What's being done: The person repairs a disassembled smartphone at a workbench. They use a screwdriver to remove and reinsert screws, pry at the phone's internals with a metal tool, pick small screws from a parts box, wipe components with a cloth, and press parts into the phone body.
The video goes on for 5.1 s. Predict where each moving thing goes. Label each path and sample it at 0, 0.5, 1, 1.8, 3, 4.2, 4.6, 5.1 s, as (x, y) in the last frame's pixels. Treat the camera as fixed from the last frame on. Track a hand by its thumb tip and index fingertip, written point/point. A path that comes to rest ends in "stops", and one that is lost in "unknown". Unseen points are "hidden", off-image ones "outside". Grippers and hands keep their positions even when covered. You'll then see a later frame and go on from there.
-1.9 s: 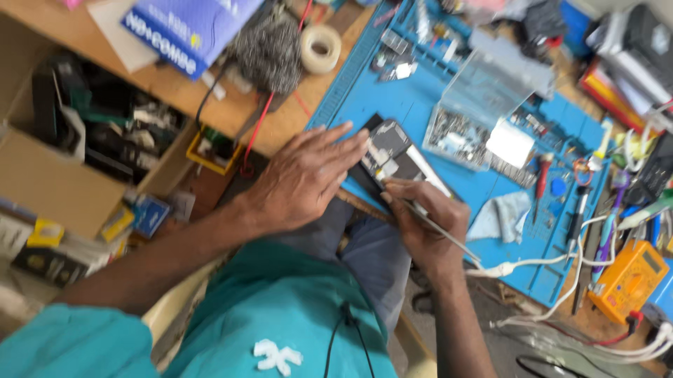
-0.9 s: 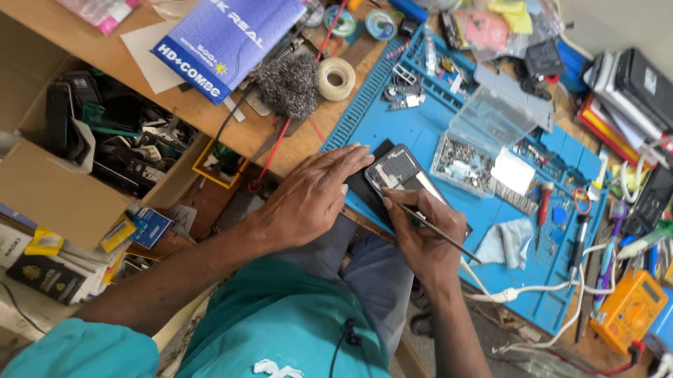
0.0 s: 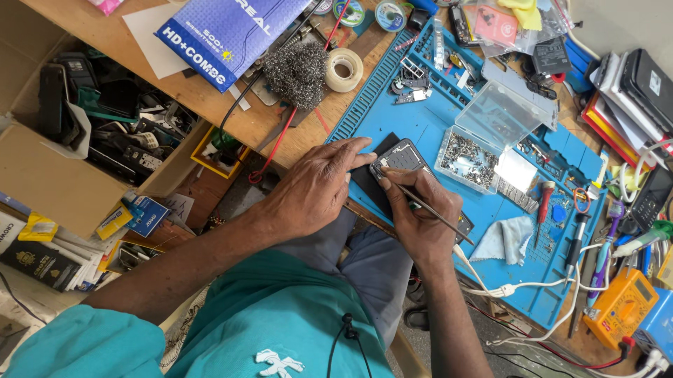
long thin metal pry tool: (433, 212) (446, 207) (442, 206) (437, 203) (434, 205) (439, 196) (438, 200) (443, 196)
left hand: (345, 177)/(366, 136) (346, 176)/(367, 140) (346, 176)/(366, 140) (345, 175)/(366, 147) stops
right hand: (385, 181)/(392, 179) (389, 181)/(392, 176) (389, 181)/(394, 177) (389, 178)/(390, 172) (391, 176)/(393, 172) (394, 170)/(396, 168) (388, 176)/(390, 172) (394, 172)/(397, 171)

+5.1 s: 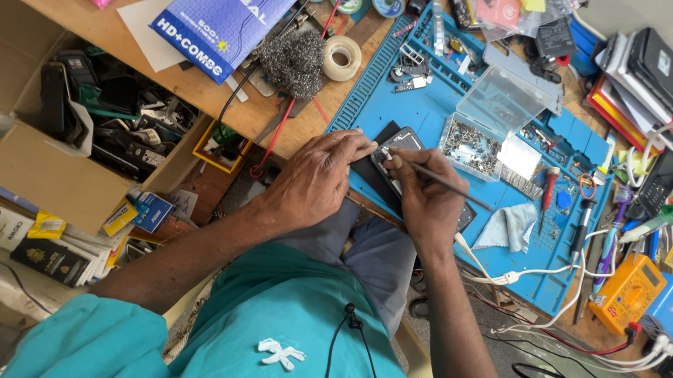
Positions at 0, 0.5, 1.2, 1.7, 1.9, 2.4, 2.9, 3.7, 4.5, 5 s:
long thin metal pry tool: (446, 184) (440, 187) (504, 198) (501, 263) (473, 255) (468, 248) (469, 247) (465, 243) stops
left hand: (346, 166)/(365, 141) (346, 166)/(364, 140) (375, 150)/(373, 140) (369, 146)/(363, 139) (369, 141)/(364, 135) (344, 133)/(332, 134) (370, 151)/(364, 143) (362, 138)/(354, 137) (366, 144)/(361, 138) (372, 155)/(369, 138)
right hand: (397, 161)/(399, 160) (392, 163)/(394, 158) (454, 164)/(457, 162) (455, 225)/(459, 221) (429, 223)/(436, 214) (426, 218)/(432, 210) (425, 217)/(430, 209) stops

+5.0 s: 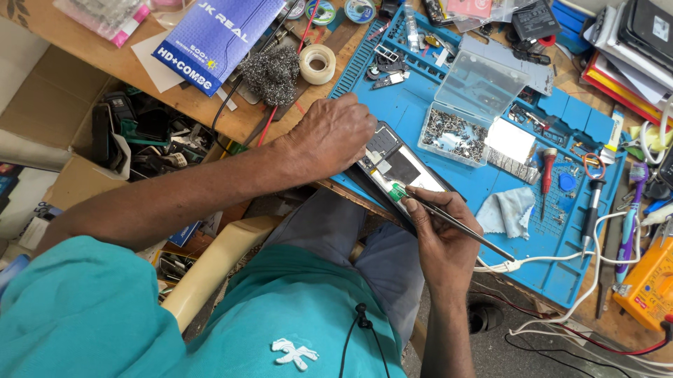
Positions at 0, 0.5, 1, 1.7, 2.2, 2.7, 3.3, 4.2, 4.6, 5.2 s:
long thin metal pry tool: (460, 226) (471, 225) (417, 268) (365, 257) hidden hidden hidden (469, 242) hidden hidden
left hand: (361, 150)/(356, 134) (295, 122)/(280, 133) (343, 239)/(333, 246) (343, 251)/(330, 244) (294, 184)/(287, 188) (346, 191)/(360, 146) (345, 190)/(359, 148) (344, 191)/(359, 149) (341, 186)/(350, 137) (339, 183)/(350, 132)
right hand: (411, 203)/(417, 193) (422, 200)/(427, 192) (357, 261)/(358, 244) (383, 281)/(378, 239) (418, 217)/(406, 197) (409, 212)/(394, 190) (407, 211)/(394, 191) (399, 211)/(381, 180) (394, 203)/(378, 174) (391, 197)/(376, 167)

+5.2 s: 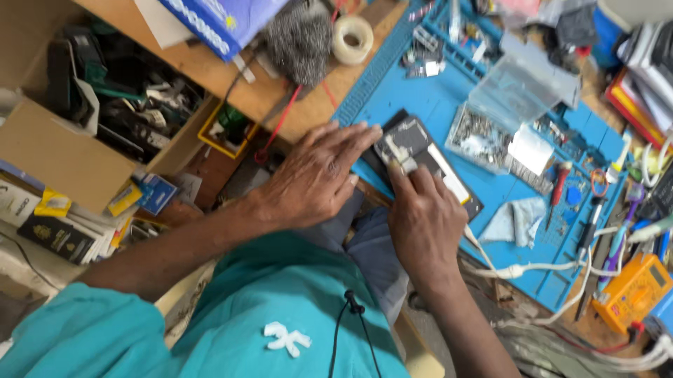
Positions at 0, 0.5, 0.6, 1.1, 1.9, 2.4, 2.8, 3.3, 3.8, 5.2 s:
opened smartphone with exposed battery: (425, 170) (425, 170) (425, 170) (425, 170) (425, 170) (425, 170) (425, 170) (425, 170) (430, 192) (370, 275)
long thin metal pry tool: hidden hidden hidden (583, 198) (562, 223) stops
light blue cleaning cloth: (515, 223) (515, 223) (515, 223) (515, 223) (416, 223) (394, 206) (395, 201) (450, 256) (438, 298) (414, 328)
white charging cable: (513, 272) (513, 272) (513, 272) (513, 272) (513, 272) (513, 272) (513, 272) (513, 272) (513, 272) (532, 338)
left hand: (355, 178)/(376, 126) (352, 186)/(380, 146) (350, 186)/(379, 152) (350, 162)/(366, 157) (371, 169)/(411, 118) (370, 163)/(411, 116) (372, 157)/(414, 117) (390, 169)/(437, 122) (394, 189)/(438, 167) (370, 265)/(372, 250)
right hand: (405, 197)/(394, 165) (431, 198)/(421, 178) (486, 205)/(485, 182) (577, 207)/(594, 189) (423, 231)/(426, 222) (407, 207)/(405, 187) (405, 201)/(405, 187) (477, 265)/(481, 256) (461, 314)/(465, 299) (434, 309)/(427, 302)

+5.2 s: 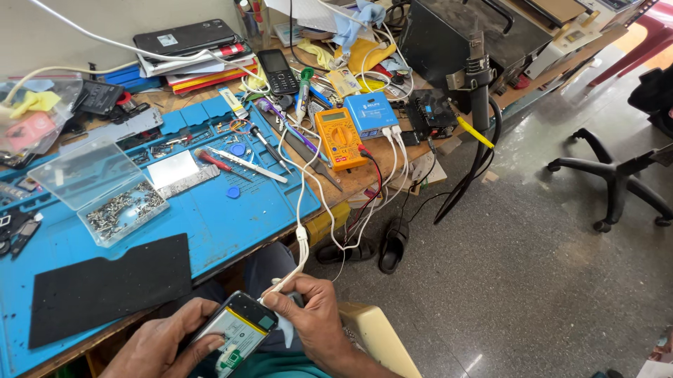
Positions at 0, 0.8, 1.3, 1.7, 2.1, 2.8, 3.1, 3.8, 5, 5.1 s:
opened smartphone with exposed battery: (229, 341) (134, 259) (161, 245) (172, 243) (177, 238) (171, 248) (174, 247) (135, 258) (119, 283) (122, 282)
light blue cleaning cloth: (287, 323) (299, 270) (217, 250) (205, 235) (215, 242) (206, 231) (187, 196) (234, 248) (208, 259) (187, 260)
white charging cable: (302, 236) (331, 166) stops
left hand: (219, 336)/(219, 322) (134, 250)/(112, 231) (167, 234)/(144, 218) (178, 234)/(137, 215) (183, 229)/(146, 210) (175, 236)/(139, 215) (181, 235)/(147, 215) (109, 257)/(53, 248) (166, 318)/(145, 269) (166, 318)/(148, 272)
right hand: (269, 300)/(267, 300) (301, 271)/(296, 250) (202, 237)/(208, 230) (199, 229)/(207, 224) (211, 231)/(218, 225) (201, 221)/(212, 220) (187, 185)/(190, 180) (197, 249)/(195, 235) (195, 249)/(190, 245) (183, 249)/(177, 244)

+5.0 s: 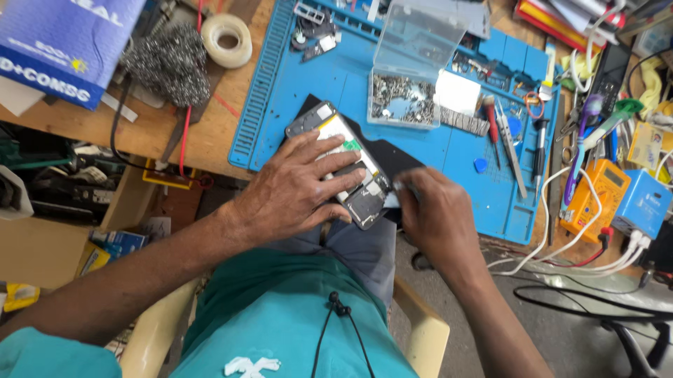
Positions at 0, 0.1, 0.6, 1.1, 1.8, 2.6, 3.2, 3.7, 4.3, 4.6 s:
opened smartphone with exposed battery: (339, 165) (339, 165) (342, 164) (351, 169) (348, 168) (352, 168) (332, 167) (350, 167) stops
long thin metal pry tool: (512, 153) (512, 153) (512, 153) (512, 153) (512, 153) (512, 153) (512, 153) (512, 153) (460, 218) (409, 170)
light blue cleaning cloth: (393, 197) (380, 184) (394, 197) hidden hidden (433, 150) (438, 157) stops
left hand: (344, 222)/(364, 173) (342, 222)/(363, 177) (347, 221)/(365, 175) (351, 221)/(367, 178) (350, 219)/(367, 176) (354, 222)/(371, 177) (308, 117)/(309, 106) (319, 93)/(310, 89) (318, 103)/(318, 96) (323, 101)/(317, 99)
right hand: (400, 185)/(399, 178) (394, 178)/(394, 170) (394, 174)/(395, 167) (360, 120)/(361, 120) (357, 109)/(362, 110) (443, 136)/(440, 119) (563, 210)/(565, 186) (519, 162)/(527, 138) (427, 189)/(430, 173) (375, 148)/(373, 128)

